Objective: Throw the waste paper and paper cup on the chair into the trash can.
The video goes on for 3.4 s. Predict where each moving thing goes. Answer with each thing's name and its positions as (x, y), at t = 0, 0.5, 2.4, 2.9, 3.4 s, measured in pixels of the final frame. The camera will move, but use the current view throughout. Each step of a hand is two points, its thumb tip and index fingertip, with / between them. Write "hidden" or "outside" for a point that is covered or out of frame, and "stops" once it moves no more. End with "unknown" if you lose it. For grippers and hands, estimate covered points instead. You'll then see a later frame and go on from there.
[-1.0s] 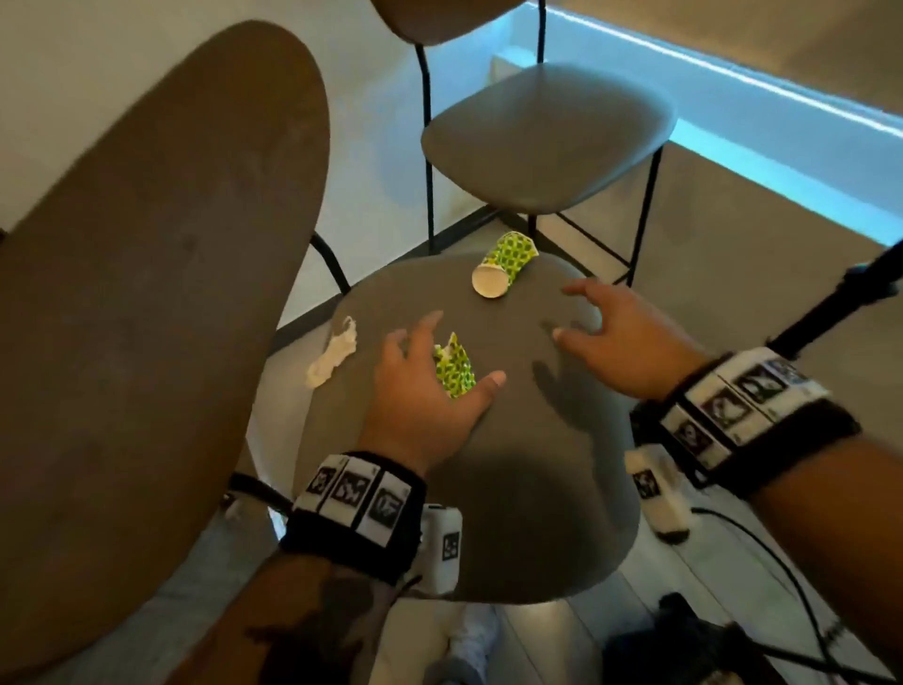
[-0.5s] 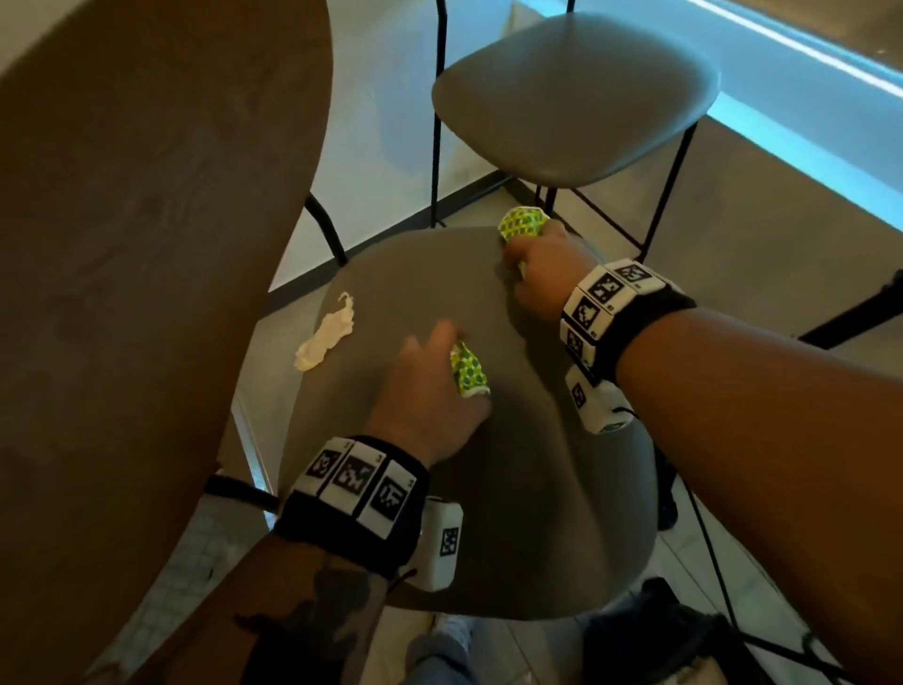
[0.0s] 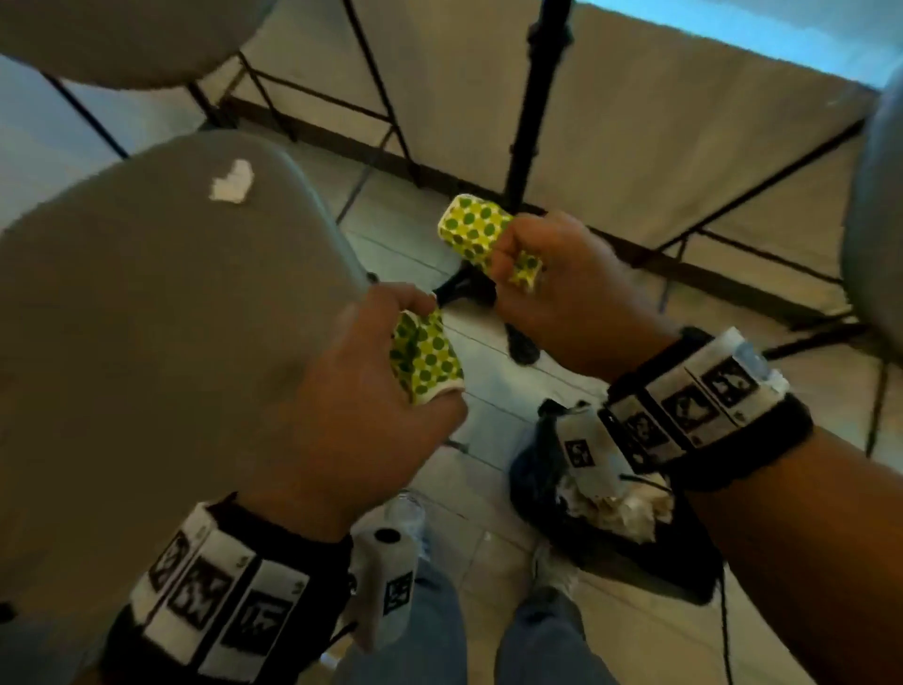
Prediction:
crushed green and yellow paper cup: (425, 354) (644, 487) hidden hidden hidden
green and yellow paper cup: (487, 239) (719, 498) hidden hidden hidden
left hand: (454, 392)/(432, 309) (648, 520)/(665, 470) unknown
right hand: (490, 288)/(488, 274) (697, 523)/(716, 521) unknown

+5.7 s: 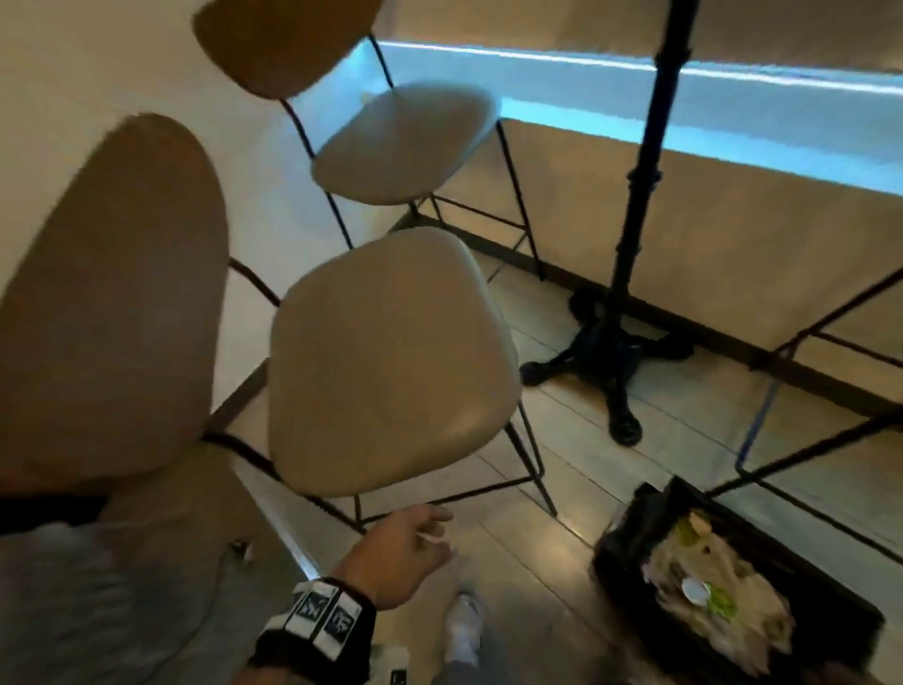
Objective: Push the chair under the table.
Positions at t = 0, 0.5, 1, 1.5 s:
chair with gray seat and wooden back: (381, 360) (381, 360) (379, 343) (488, 324)
left hand: (460, 544)/(458, 517) (133, 507)/(142, 477) (90, 427)/(61, 315) (251, 355)/(242, 318)

